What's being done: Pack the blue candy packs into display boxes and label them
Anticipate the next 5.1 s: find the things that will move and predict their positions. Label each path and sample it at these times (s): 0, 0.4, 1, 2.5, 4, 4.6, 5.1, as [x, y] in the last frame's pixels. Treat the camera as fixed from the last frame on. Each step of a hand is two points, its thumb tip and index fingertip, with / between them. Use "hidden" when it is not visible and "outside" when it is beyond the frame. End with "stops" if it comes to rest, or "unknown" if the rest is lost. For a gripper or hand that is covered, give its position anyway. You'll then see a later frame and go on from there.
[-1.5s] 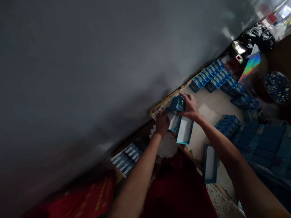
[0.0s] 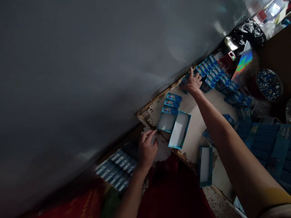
teal display box: [180, 130] [180, 130] [180, 130] [180, 130] [180, 130] [180, 130] [188, 127]
bunch of three blue candy packs: [189, 81] [192, 82] [168, 122] [162, 123] [167, 122] stops
bunch of three blue candy packs: [209, 83] [209, 83] [209, 83] [209, 83] [209, 85] [208, 98] [192, 117]
left hand: [155, 138]/[158, 129] [152, 136]/[152, 131] [158, 140]/[157, 126] [165, 130]/[158, 121] [181, 143]/[180, 137] [177, 135]/[172, 136] [175, 133]/[175, 134]
right hand: [182, 80]/[193, 67] [186, 85]/[196, 68] [165, 136]/[156, 128] [161, 135]/[154, 129] [204, 90]/[210, 75] [205, 102]/[218, 88] [191, 126]/[192, 109]

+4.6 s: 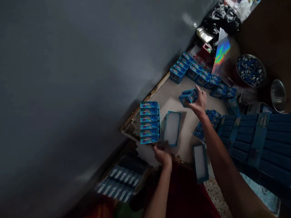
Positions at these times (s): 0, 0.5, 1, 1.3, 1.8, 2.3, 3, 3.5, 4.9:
teal display box: [172, 128] [171, 134] [173, 134] [178, 133] [179, 131] [181, 128] stops
bunch of three blue candy packs: [189, 97] [176, 121] [179, 120] [179, 119] [180, 117] stops
bunch of three blue candy packs: [178, 71] [178, 71] [178, 71] [178, 71] [178, 71] [178, 71] [178, 71] [178, 71] [181, 152]
right hand: [186, 102]/[196, 85] [177, 130]/[174, 113] [182, 129]/[179, 114] [180, 128]/[180, 113] [177, 125]/[179, 110] [181, 120]/[184, 104] [179, 114]/[180, 104] [170, 75]/[180, 63] [177, 161]/[180, 148]

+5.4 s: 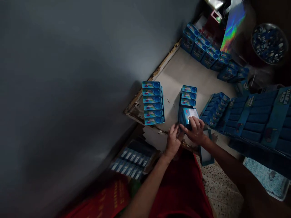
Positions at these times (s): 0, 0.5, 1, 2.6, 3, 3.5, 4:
teal display box: [186, 110] [183, 111] [181, 109] [183, 90] stops
display box filled with blue candy packs: [215, 110] [215, 110] [215, 110] [215, 110] [226, 85] [218, 88] [217, 107]
bunch of three blue candy packs: [188, 117] [183, 121] [182, 115] [181, 94] stops
left hand: [184, 130]/[181, 125] [186, 128]/[177, 114] [179, 113]/[171, 107] [203, 102]/[195, 91] [211, 80]/[199, 74] [210, 82]/[205, 74] [216, 101]/[215, 93]
right hand: [185, 128]/[179, 126] [182, 128]/[174, 118] [180, 124]/[178, 108] [209, 125]/[211, 120] [220, 99]/[223, 101] [207, 101]/[208, 103] [206, 118]/[205, 117]

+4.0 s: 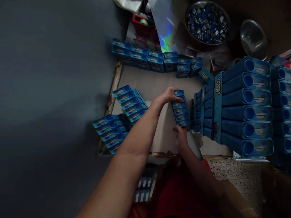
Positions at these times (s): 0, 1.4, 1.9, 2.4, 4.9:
teal display box: [140, 105] [140, 105] [149, 116] [181, 125] hidden
teal display box: [196, 147] [196, 147] [196, 147] [196, 147] [155, 148]
display box filled with blue candy packs: [181, 110] [188, 108] stops
bunch of three blue candy packs: [126, 97] [126, 97] [142, 99] [187, 130] hidden
bunch of three blue candy packs: [136, 113] [136, 113] [141, 121] [180, 105] hidden
left hand: [182, 101]/[180, 92] [146, 128]/[148, 126] [136, 121]/[140, 119] [183, 106]/[180, 95] [114, 140]/[116, 137]
right hand: [176, 124]/[178, 122] [151, 96]/[154, 93] [139, 88]/[144, 94] [180, 136]/[183, 129] [164, 150]/[162, 147]

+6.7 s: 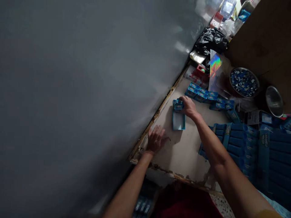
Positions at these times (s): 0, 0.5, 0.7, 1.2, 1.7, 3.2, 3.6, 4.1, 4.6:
pair of blue candy packs: [192, 91] [192, 91] [192, 91] [192, 91] [189, 83] [177, 114] stops
pair of blue candy packs: [201, 96] [201, 96] [201, 96] [201, 96] hidden [202, 94] [189, 123] [178, 128] [176, 128]
left hand: [168, 135]/[167, 128] [174, 130]/[175, 131] [173, 131]/[175, 131] [175, 133]/[176, 130] [172, 128]/[168, 120] [176, 131]/[169, 118] [176, 130]/[170, 117] [175, 132]/[168, 119] [175, 134]/[169, 122]
right hand: [180, 109]/[179, 99] [177, 110]/[176, 98] [178, 109]/[177, 97] [176, 107]/[175, 88] [188, 86]/[193, 77] [199, 95]/[202, 87] [189, 127]/[190, 112] [180, 132]/[176, 125] [174, 131]/[170, 124]

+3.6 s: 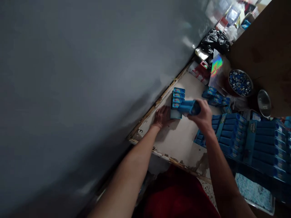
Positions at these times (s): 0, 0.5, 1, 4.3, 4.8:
pair of blue candy packs: [189, 108] [177, 116] [175, 116] hidden hidden
right hand: [188, 112]/[191, 99] [178, 120]/[175, 113] [173, 118]/[170, 112] outside [241, 118]/[239, 119]

